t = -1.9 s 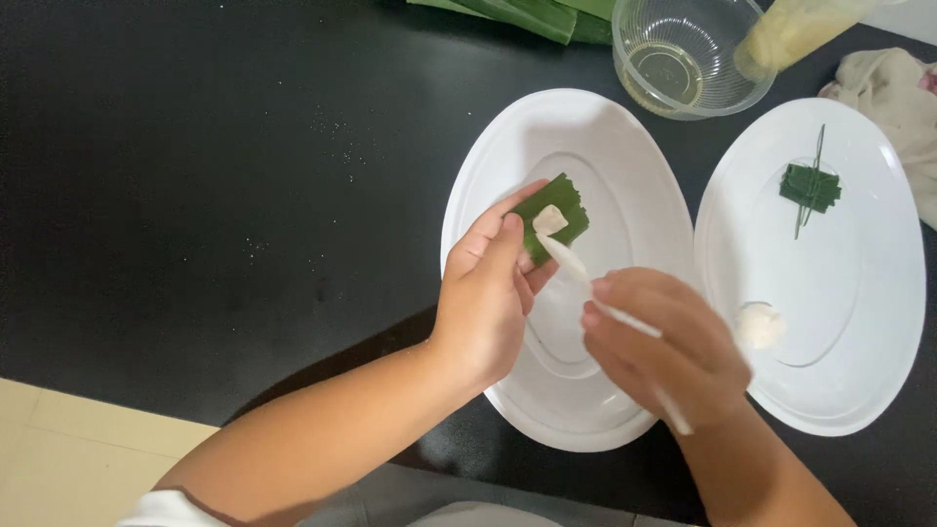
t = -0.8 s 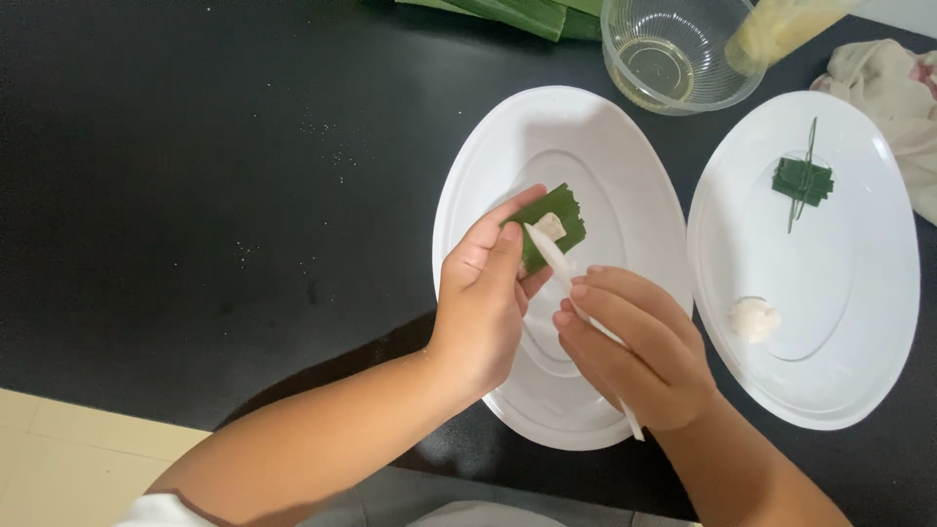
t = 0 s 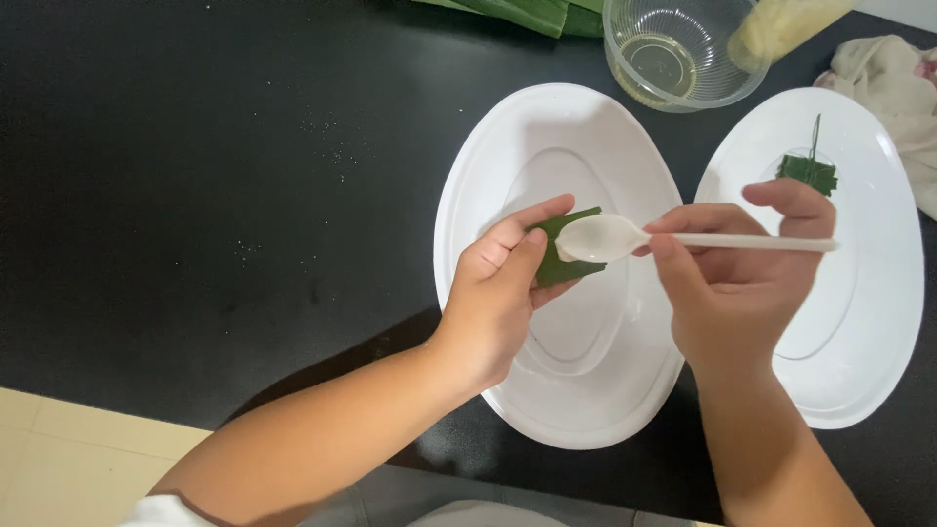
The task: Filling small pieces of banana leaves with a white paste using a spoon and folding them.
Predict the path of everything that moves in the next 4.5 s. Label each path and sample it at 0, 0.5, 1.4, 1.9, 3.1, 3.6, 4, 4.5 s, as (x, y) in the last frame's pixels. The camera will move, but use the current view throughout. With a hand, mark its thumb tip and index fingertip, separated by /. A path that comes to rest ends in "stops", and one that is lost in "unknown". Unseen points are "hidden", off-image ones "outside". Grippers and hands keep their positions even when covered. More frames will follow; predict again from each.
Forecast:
white plastic spoon: (688, 240) (694, 245) (697, 256) (693, 226) (685, 243) (696, 252) stops
right hand: (657, 231)/(748, 203) (671, 231)/(750, 216) (654, 243)/(715, 247) (697, 211)/(707, 227) (687, 236)/(706, 236) (680, 259)/(706, 263) (673, 264)/(699, 274) (672, 254)/(686, 263)

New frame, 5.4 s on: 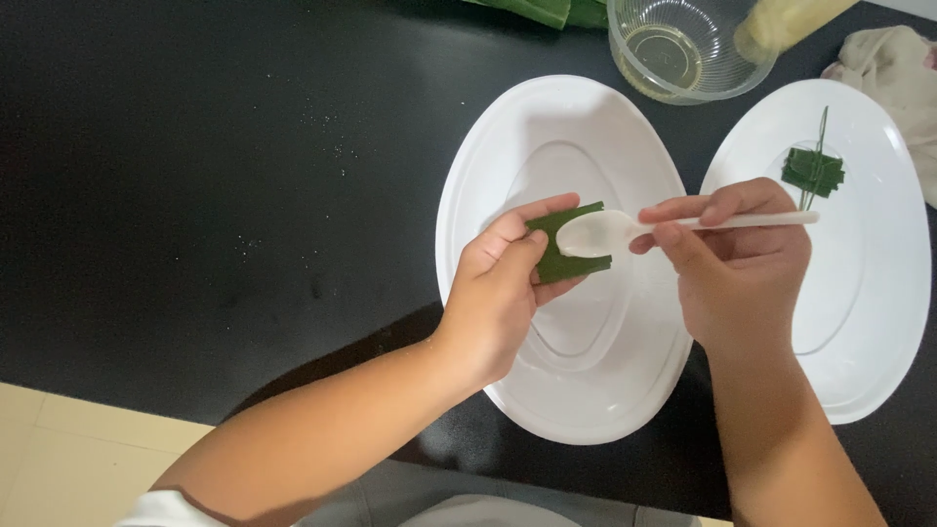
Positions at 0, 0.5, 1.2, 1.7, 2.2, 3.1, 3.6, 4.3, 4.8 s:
white plastic spoon: (681, 225) (679, 224) (677, 240) (677, 244) (687, 237) (935, 161) (843, 293) (826, 290) (826, 290)
left hand: (539, 235)/(572, 198) (538, 234)/(573, 199) (526, 241)/(553, 209) (530, 238)/(561, 206) (535, 243)/(574, 215) (551, 241)/(589, 205) (559, 226)/(588, 205) (557, 230)/(590, 214) (554, 232)/(585, 220)
right hand: (657, 224)/(705, 228) (663, 221)/(701, 227) (650, 236)/(694, 245) (650, 242)/(678, 251) (663, 231)/(697, 236) (920, 151)/outside (831, 258)/(831, 273) outside outside

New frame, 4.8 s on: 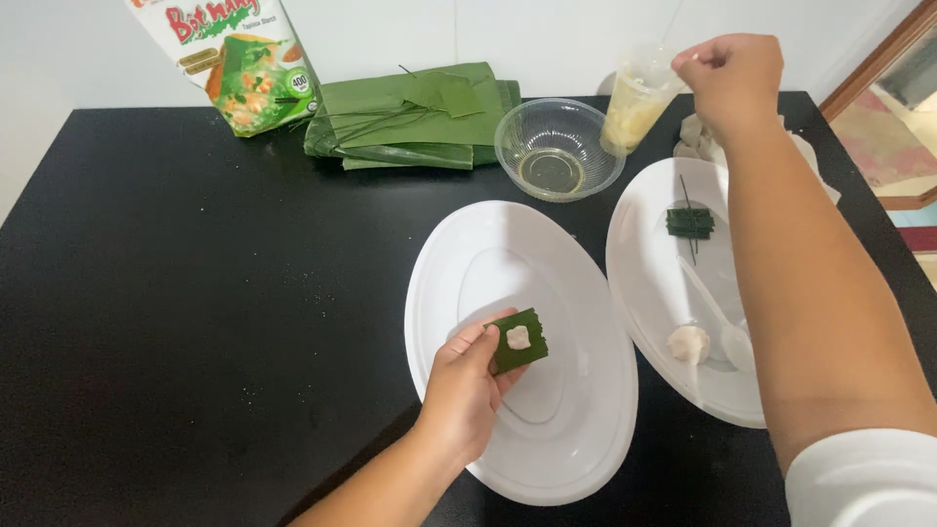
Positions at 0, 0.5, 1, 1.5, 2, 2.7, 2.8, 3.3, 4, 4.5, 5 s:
small banana leaf piece with white paste: (517, 340) (516, 339) (502, 322) (493, 315) (488, 315) (492, 315) (491, 315) (495, 316) (497, 316) (499, 316) (504, 323)
white plastic spoon: (659, 76) (733, 44) (598, 286) (559, 327) (542, 346) (571, 309) (569, 310) (564, 309) (569, 304) (564, 308) (756, 96)
left hand: (491, 328)/(514, 313) (490, 328)/(515, 313) (477, 315)/(502, 294) (471, 312)/(486, 294) (468, 314)/(482, 293) (468, 314)/(488, 292) (468, 315)/(486, 292) (471, 316)/(490, 290) (472, 315)/(494, 292) (473, 315)/(493, 291) (477, 334)/(501, 301)
right hand: (685, 60)/(678, 73) (808, 30)/(803, 29) (666, 269)/(655, 268) (604, 341)/(592, 344) (576, 361)/(561, 365) (620, 301)/(611, 310) (620, 304)/(608, 311) (618, 309)/(611, 305) (631, 302)/(620, 302) (621, 300)/(613, 301) (859, 94)/(854, 93)

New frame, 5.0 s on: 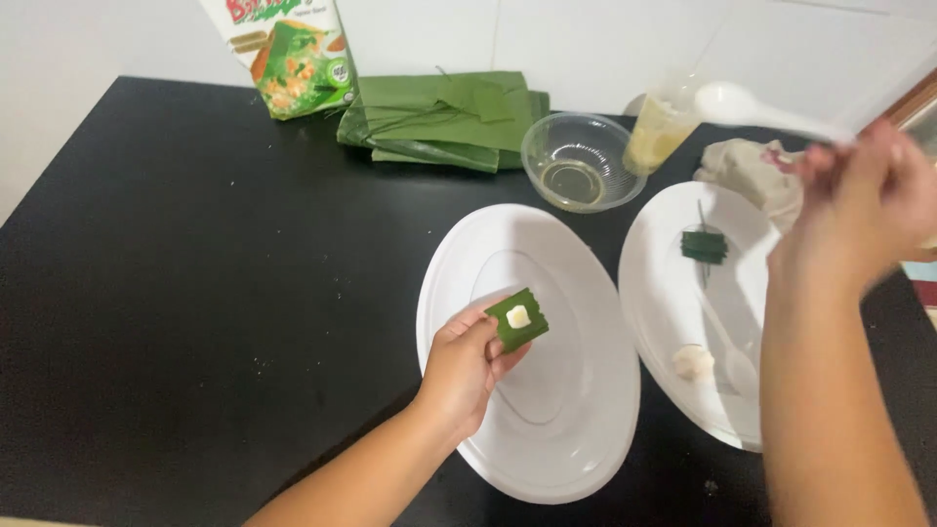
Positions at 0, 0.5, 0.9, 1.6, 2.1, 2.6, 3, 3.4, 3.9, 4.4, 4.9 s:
small banana leaf piece with white paste: (517, 318) (524, 325) (541, 342) (542, 350) (542, 354) (542, 351) (548, 358) (541, 341) stops
white plastic spoon: (783, 122) (695, 121) (695, 121) (695, 121) (695, 121) (695, 121) (695, 121) (695, 121) hidden hidden hidden
left hand: (490, 325)/(516, 296) (494, 325)/(523, 302) (514, 334)/(540, 316) (513, 336)/(536, 330) (527, 331)/(533, 323) (530, 335)/(543, 320) (540, 340)/(544, 323) (520, 327)/(523, 311) (519, 322)/(519, 309) (532, 327)/(534, 319) (542, 338)/(533, 318)
right hand: (881, 131)/(876, 130) (733, 89)/(776, 74) (578, 323)/(571, 295) (576, 340)/(564, 332) (578, 344)/(558, 338) (561, 342)/(557, 338) (564, 341)/(561, 344) (575, 322)/(568, 318) (565, 347)/(563, 350) (562, 336)/(570, 340) (561, 335)/(570, 333)

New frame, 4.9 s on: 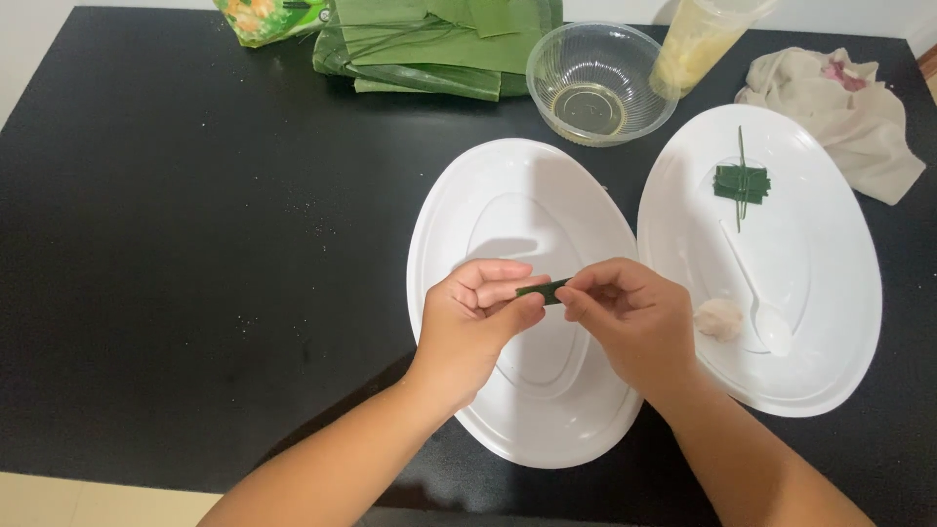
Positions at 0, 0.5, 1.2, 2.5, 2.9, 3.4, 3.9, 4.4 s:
small banana leaf piece with white paste: (543, 293) (546, 292) (547, 292) (563, 318) (563, 307) (567, 314) (556, 327) (542, 277)
left hand: (540, 296)/(530, 273) (541, 298)/(529, 275) (547, 313)/(537, 281) (561, 335)/(561, 344) (558, 333)/(559, 341) (563, 331)/(562, 343) (570, 321)/(565, 301) (539, 276)/(549, 263)
right hand: (563, 291)/(574, 288) (566, 284)/(566, 303) (557, 292)/(559, 308) (565, 295)/(566, 306) (591, 270)/(578, 280) (571, 283)/(564, 294) (557, 298)/(561, 297) (512, 137)/(521, 122)

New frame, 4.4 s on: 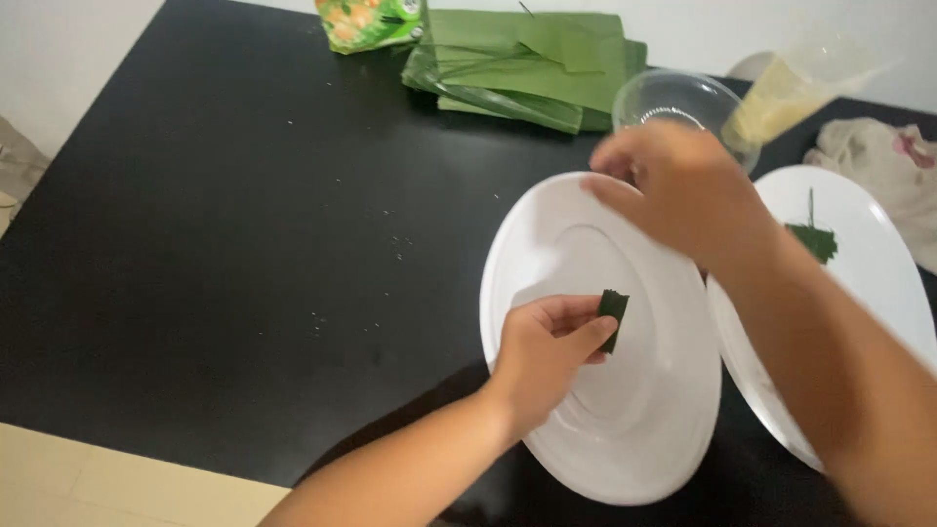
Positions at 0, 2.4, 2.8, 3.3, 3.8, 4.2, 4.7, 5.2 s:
small banana leaf piece with white paste: (611, 319) (581, 296) (584, 291) (616, 326) (599, 314) (588, 300) (610, 332) (656, 398)
thin banana leaf tying strip: hidden hidden (589, 248) (594, 315) (621, 341) (612, 347) (616, 389) (672, 345)
left hand: (610, 319)/(617, 306) (572, 300)/(573, 273) (573, 301)/(564, 258) (608, 334)/(609, 302) (594, 314)/(588, 301) (578, 305)/(574, 291) (601, 332)/(602, 323) (640, 404)/(639, 380)
right hand: (593, 183)/(602, 170) outside (601, 227)/(604, 230) (620, 324)/(608, 318) (634, 346)/(627, 350) (643, 384)/(638, 390) (634, 471)/(629, 470) (696, 358)/(677, 342)

